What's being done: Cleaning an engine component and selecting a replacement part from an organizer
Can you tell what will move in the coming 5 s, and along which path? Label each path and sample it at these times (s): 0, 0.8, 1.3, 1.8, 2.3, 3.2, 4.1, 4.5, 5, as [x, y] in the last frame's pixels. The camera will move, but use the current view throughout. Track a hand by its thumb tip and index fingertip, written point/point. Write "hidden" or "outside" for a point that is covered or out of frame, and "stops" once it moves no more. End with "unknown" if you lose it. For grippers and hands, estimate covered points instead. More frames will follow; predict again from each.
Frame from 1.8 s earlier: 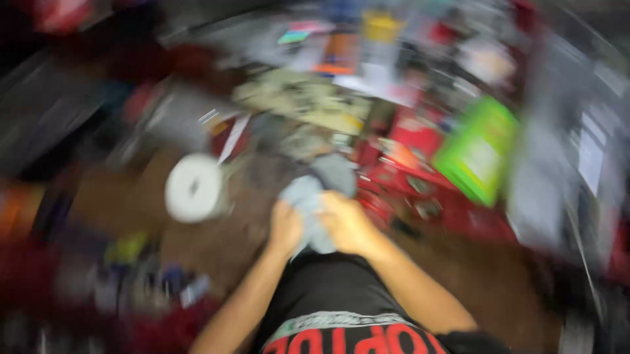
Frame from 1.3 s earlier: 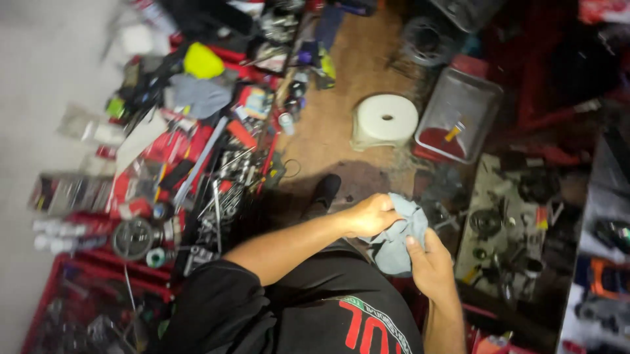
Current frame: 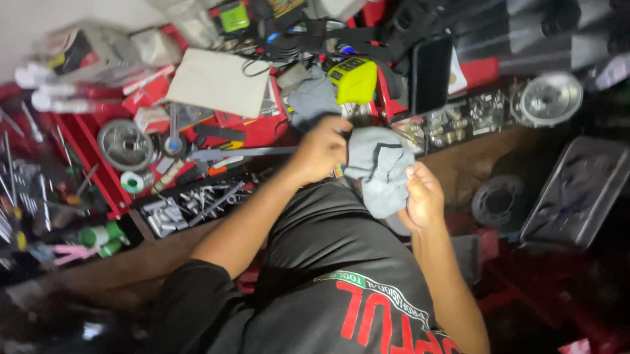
light gray cleaning rag: [379, 169] [383, 227] [382, 291] [363, 269] [314, 245] [319, 250] outside outside outside
small shiny metal cylinder: hidden hidden [340, 258] [269, 238] hidden hidden hidden hidden hidden
left hand: [352, 150]/[352, 126] [385, 212]/[386, 187] [339, 263]/[346, 246] [265, 243]/[264, 229] [146, 175]/[141, 167] [274, 222]/[273, 222] [333, 353]/[331, 350] outside outside
right hand: [407, 168]/[400, 169] [384, 205]/[394, 203] [398, 275]/[397, 273] [377, 261]/[377, 254] [323, 234]/[326, 237] [322, 264]/[329, 260] outside outside outside

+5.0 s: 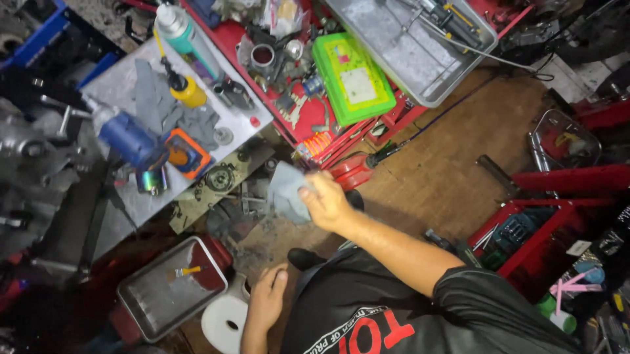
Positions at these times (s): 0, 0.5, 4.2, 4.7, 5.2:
light gray cleaning rag: [288, 192] [303, 123] stops
left hand: [283, 273]/[288, 264] [295, 261]/[290, 262] unknown
right hand: [303, 193]/[304, 187] [367, 116]/[364, 105] [345, 116]/[380, 84] [346, 120]/[368, 82] [351, 125]/[361, 96]

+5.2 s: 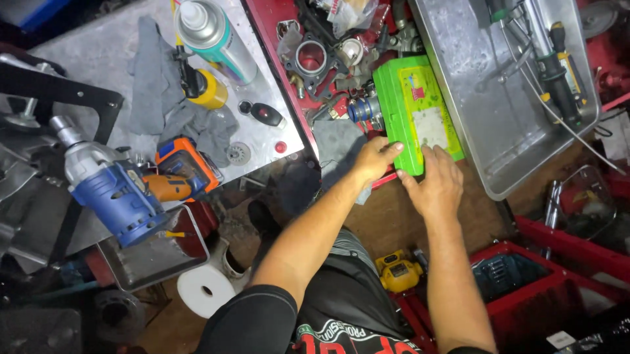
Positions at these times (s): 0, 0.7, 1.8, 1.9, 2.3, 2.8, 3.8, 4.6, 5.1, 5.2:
green O-ring organizer case: [417, 112] [397, 133] [395, 144] [394, 144] [399, 136] [410, 132] stops
left hand: [402, 142]/[393, 142] [374, 168]/[369, 165] [357, 132]/[355, 100] [351, 134]/[349, 102] [332, 135]/[327, 104] [343, 135]/[345, 114] [385, 126]/[387, 116] [418, 147]/[420, 142] [419, 159]/[424, 154] [419, 164]/[426, 159]
right hand: [399, 174]/[424, 146] [384, 196]/[401, 183] [384, 208]/[395, 197] [380, 208]/[392, 195] [460, 193]/[472, 183] [483, 186]/[504, 176] [414, 228]/[413, 226] [414, 215]/[414, 210] [404, 193]/[404, 188] [404, 192]/[403, 187]

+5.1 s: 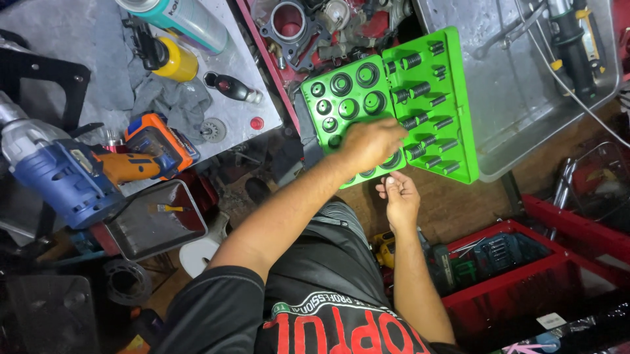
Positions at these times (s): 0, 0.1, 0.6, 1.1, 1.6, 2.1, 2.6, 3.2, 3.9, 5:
red and silver starter motor with wire: [111, 140] [111, 140] [111, 140] [111, 140] [111, 140] [111, 140] [111, 140] [117, 160] [152, 237] [194, 269]
left hand: [401, 144]/[408, 139] [402, 150]/[410, 144] [401, 161]/[405, 156] [321, 170]/[321, 167] [339, 162]/[341, 164] [349, 168]/[352, 169] [348, 167]/[348, 171] [121, 168]/[105, 159] [173, 250]/[144, 237] [202, 287]/[180, 252]
right hand: [390, 179]/[390, 173] [390, 178]/[389, 172] [389, 177]/[389, 173] [388, 175]/[385, 173] [388, 176]/[387, 173] [392, 167]/[384, 166] [393, 168]/[390, 168] [392, 187]/[394, 183] [341, 172]/[347, 164] [347, 164]/[351, 163]

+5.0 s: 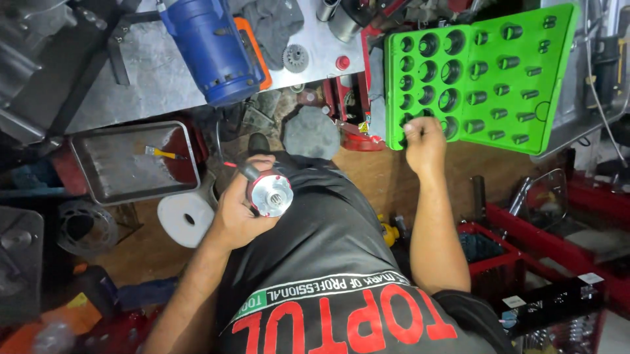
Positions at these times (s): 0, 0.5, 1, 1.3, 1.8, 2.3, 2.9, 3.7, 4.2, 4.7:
red and silver starter motor with wire: [269, 194] [302, 188] [291, 188] [280, 188] [280, 191] [265, 200] [268, 198] [279, 194] stops
black rubber O-ring: hidden [316, 195] [363, 180] hidden hidden hidden hidden hidden hidden hidden
left hand: [283, 210]/[272, 168] [296, 205]/[301, 162] [295, 203]/[295, 160] [290, 205]/[286, 162] [290, 209]/[282, 166] [278, 216]/[263, 174] [278, 217]/[267, 175] [278, 216]/[272, 171] [278, 217]/[277, 172] [280, 209]/[286, 172]
right hand: [410, 126]/[413, 126] [328, 190]/[330, 188] [371, 166]/[370, 168] [405, 128]/[408, 133] [416, 83]/[423, 88] [410, 41]/[411, 36] [423, 39]/[410, 38] [293, 192]/[305, 200] [287, 214]/[279, 198] [283, 217]/[284, 209]

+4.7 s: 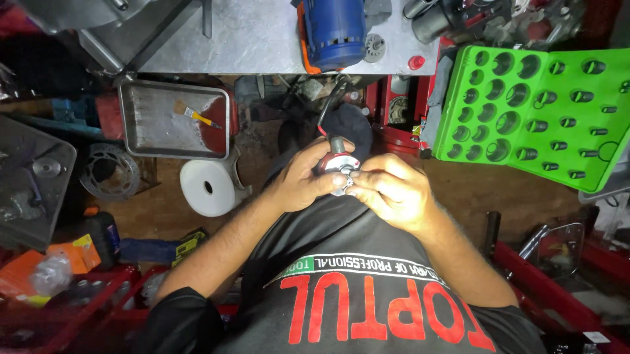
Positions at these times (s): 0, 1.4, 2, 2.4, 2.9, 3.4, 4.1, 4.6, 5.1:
red and silver starter motor with wire: [340, 172] [341, 169] [358, 158] [360, 163] [355, 162] [362, 157] [384, 148] [377, 148] [372, 150]
black rubber O-ring: [348, 180] [378, 171] [377, 160] [369, 169] [365, 171] [386, 162] [413, 155] hidden hidden
left hand: [342, 182]/[351, 150] [341, 171]/[356, 147] [354, 170]/[366, 145] [358, 178]/[367, 139] [353, 174]/[356, 133] [365, 172]/[361, 131] [391, 163]/[376, 124] [383, 158]/[367, 125] [378, 161]/[361, 128]
right hand: [350, 188]/[351, 181] [399, 191]/[375, 185] [386, 196]/[367, 191] [373, 174]/[380, 147] [372, 173]/[377, 171] [393, 158]/[394, 155] [419, 146]/[421, 145] [492, 63]/[494, 62] [483, 68]/[485, 63]

